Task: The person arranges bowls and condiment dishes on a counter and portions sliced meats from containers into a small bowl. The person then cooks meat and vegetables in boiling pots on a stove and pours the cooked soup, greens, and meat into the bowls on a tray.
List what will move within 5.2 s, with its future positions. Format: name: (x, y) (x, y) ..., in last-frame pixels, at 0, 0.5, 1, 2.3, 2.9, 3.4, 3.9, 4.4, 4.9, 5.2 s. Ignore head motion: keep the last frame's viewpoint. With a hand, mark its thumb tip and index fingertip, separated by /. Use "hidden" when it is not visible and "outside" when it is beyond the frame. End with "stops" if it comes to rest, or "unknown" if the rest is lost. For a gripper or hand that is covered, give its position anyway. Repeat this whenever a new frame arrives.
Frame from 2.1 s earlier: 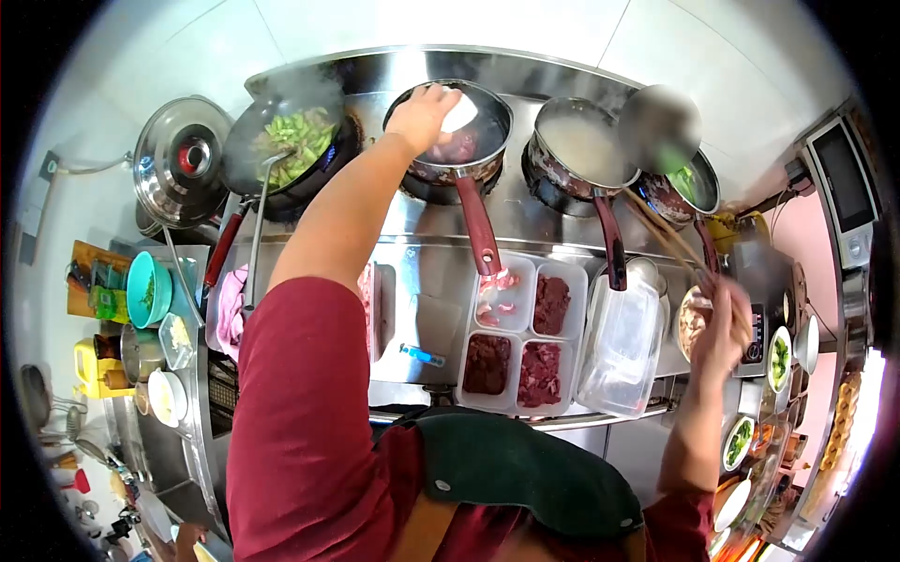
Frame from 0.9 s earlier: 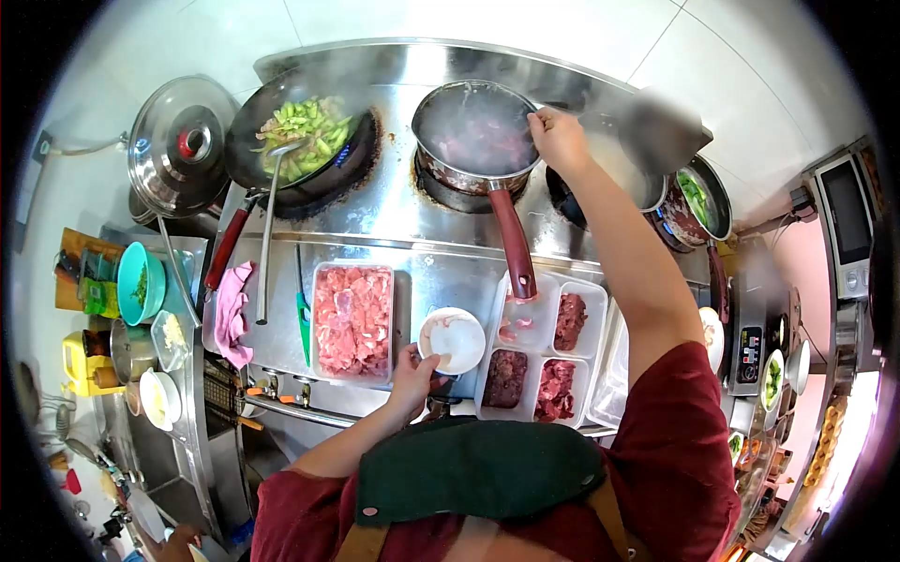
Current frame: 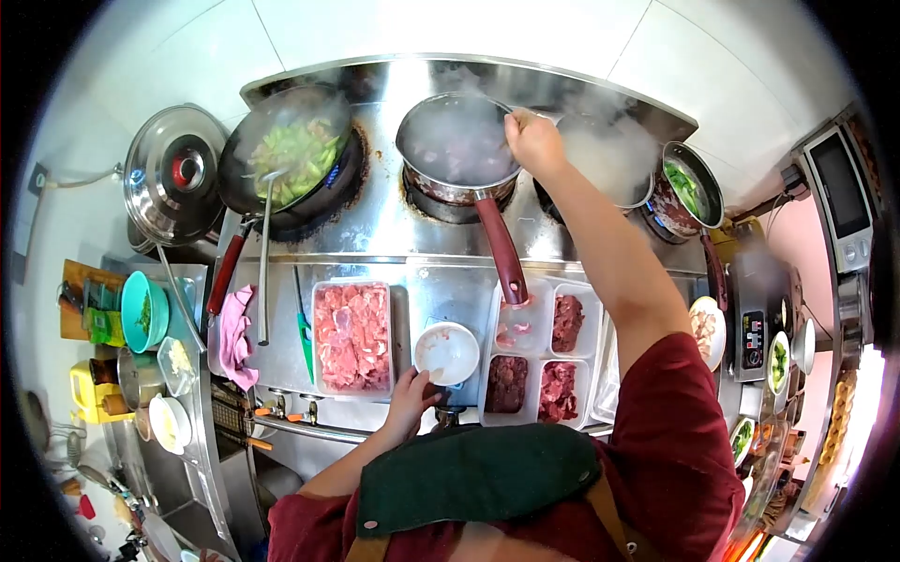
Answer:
pair of wooden chopsticks: (503, 138) (499, 128) (488, 136) (673, 445) (683, 483) outside (783, 549) (760, 512) (760, 506) (753, 521)
worn maroon saucepan with red handle: (683, 192) (683, 192) (683, 192) (683, 192) (690, 198) (797, 287) (790, 459) (773, 480) (776, 476) (774, 472)
boiled leafy greens: (682, 185) (682, 185) (682, 185) (682, 185) (695, 191) (802, 293) (786, 469) (775, 484) (774, 486) (765, 481)
left hand: (425, 372)/(432, 370) (441, 404)/(443, 398) (441, 448)/(448, 438) (738, 324)/(721, 310) (718, 257)/(710, 263) (795, 366)/(795, 378) (768, 510)/(766, 509) (742, 526)/(741, 524) (740, 524)/(740, 522) (737, 520)/(738, 518)
right hand: (503, 122)/(510, 123) (502, 119)/(502, 123) (495, 131)/(501, 133) (649, 427)/(649, 417) (686, 459)/(688, 451) outside unknown

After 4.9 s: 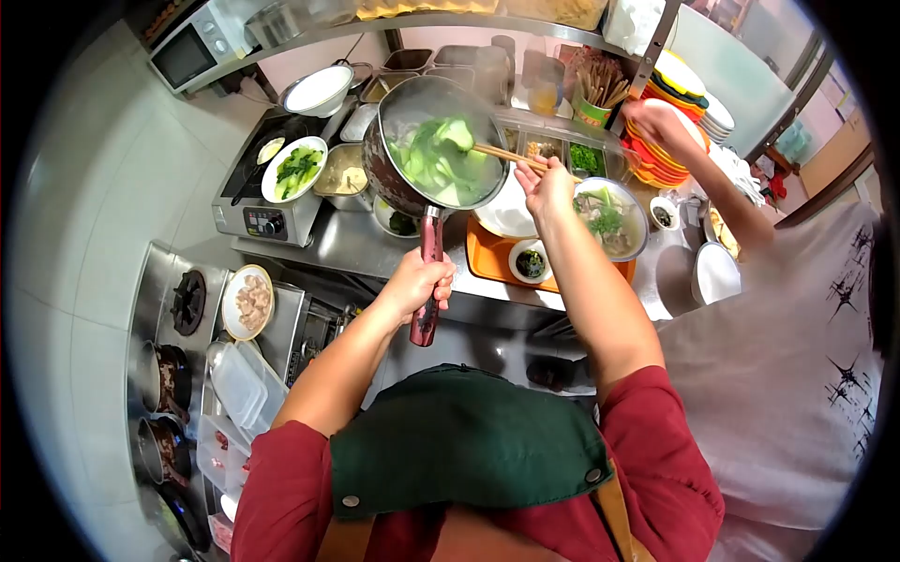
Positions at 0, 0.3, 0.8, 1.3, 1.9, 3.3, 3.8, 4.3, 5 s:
pair of wooden chopsticks: (517, 157) (557, 164) (564, 189) (456, 167) (519, 141) (469, 151) (532, 162) (557, 170) (498, 146)
boiled leafy greens: (436, 157) (468, 155) (499, 178) (499, 205) (509, 190) (513, 208) (519, 192) (521, 202) (521, 202)
left hand: (454, 267)/(445, 270) (456, 265)/(450, 265) (459, 269)/(456, 268) (461, 272)/(457, 268) (463, 267)/(457, 265) (474, 272)/(467, 269) (470, 268)/(463, 264) (464, 273)/(461, 270) (475, 275)/(470, 272)
right hand: (557, 158)/(537, 158) (597, 170)/(577, 167) (597, 178)/(582, 184) (448, 153)/(451, 157) (515, 115)/(519, 126) (464, 137)/(471, 156) (535, 138)/(538, 153) (562, 145)/(558, 159) (499, 122)/(502, 131)

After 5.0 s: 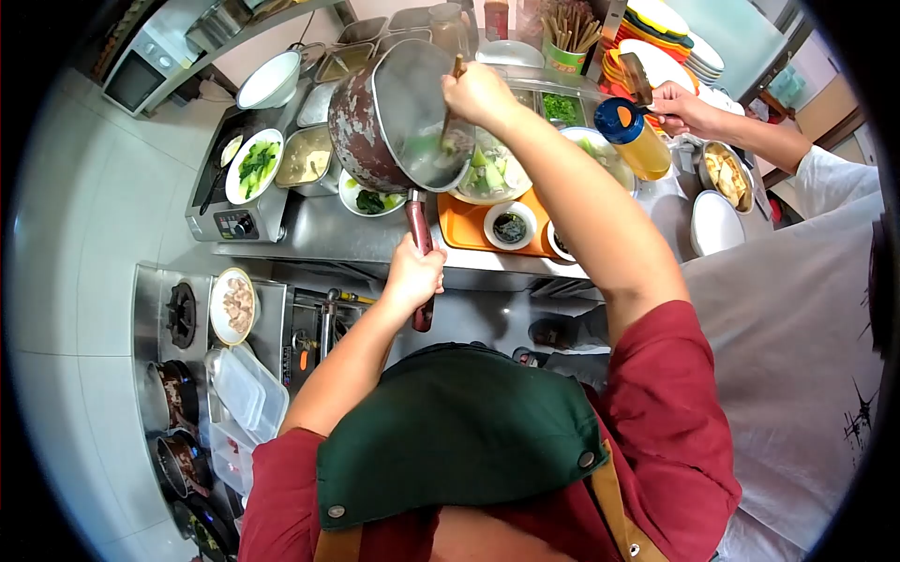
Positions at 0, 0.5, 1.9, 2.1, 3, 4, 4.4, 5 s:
pair of wooden chopsticks: (451, 107) (450, 114) (534, 161) (529, 181) (519, 220) (542, 256) (566, 255) (634, 265)
worn maroon saucepan with red handle: (401, 119) (403, 118) (393, 117) (397, 119) (316, 175) (319, 177) (347, 163) (460, 123)
left hand: (443, 252)/(437, 250) (443, 251)/(439, 247) (437, 248)/(431, 245) (438, 253)/(432, 251) (357, 307)/(355, 309) (353, 313)/(348, 316) (374, 310)/(370, 310) (467, 288)/(460, 284)
right hand: (447, 81)/(455, 90) (450, 88)/(455, 99) (551, 149)/(539, 152) (551, 196)/(542, 189) (528, 225)/(525, 220) (558, 281)/(555, 273) (590, 285)/(586, 276) (653, 299)/(647, 288)

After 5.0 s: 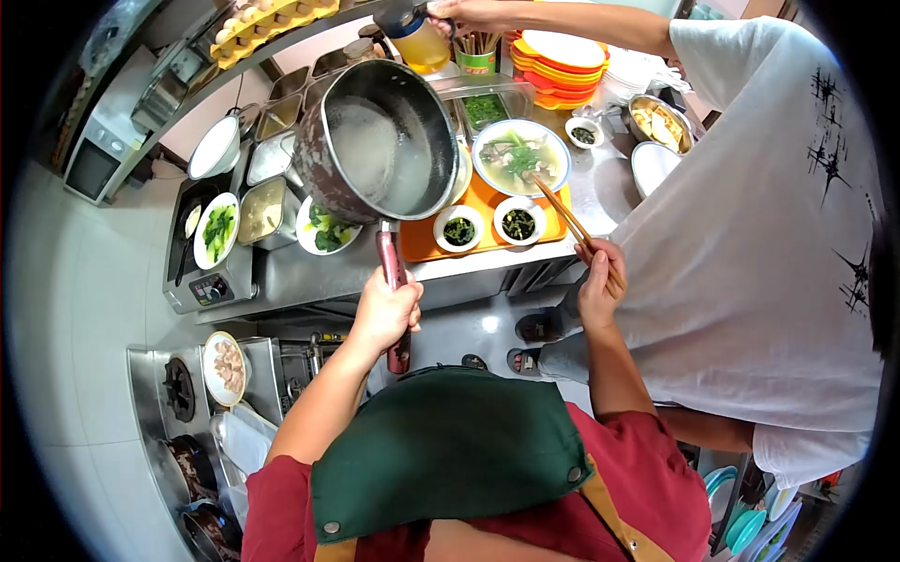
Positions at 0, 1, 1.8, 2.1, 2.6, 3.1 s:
pair of wooden chopsticks: (574, 226) (589, 216) (582, 199) (585, 201) (550, 187) (507, 237)
worn maroon saucepan with red handle: (377, 143) (467, 119) (459, 114) (480, 109) (418, 90) (159, 248)
left hand: (420, 288)/(412, 286) (474, 249)/(466, 239) (472, 246)/(464, 240) (468, 244)/(456, 234) (460, 226)/(450, 224) (255, 320)/(253, 321)
right hand: (602, 251)/(594, 243) (601, 239)/(601, 231) (607, 226)/(599, 212) (604, 227)/(599, 214) (559, 198)/(556, 189) (539, 250)/(530, 243)

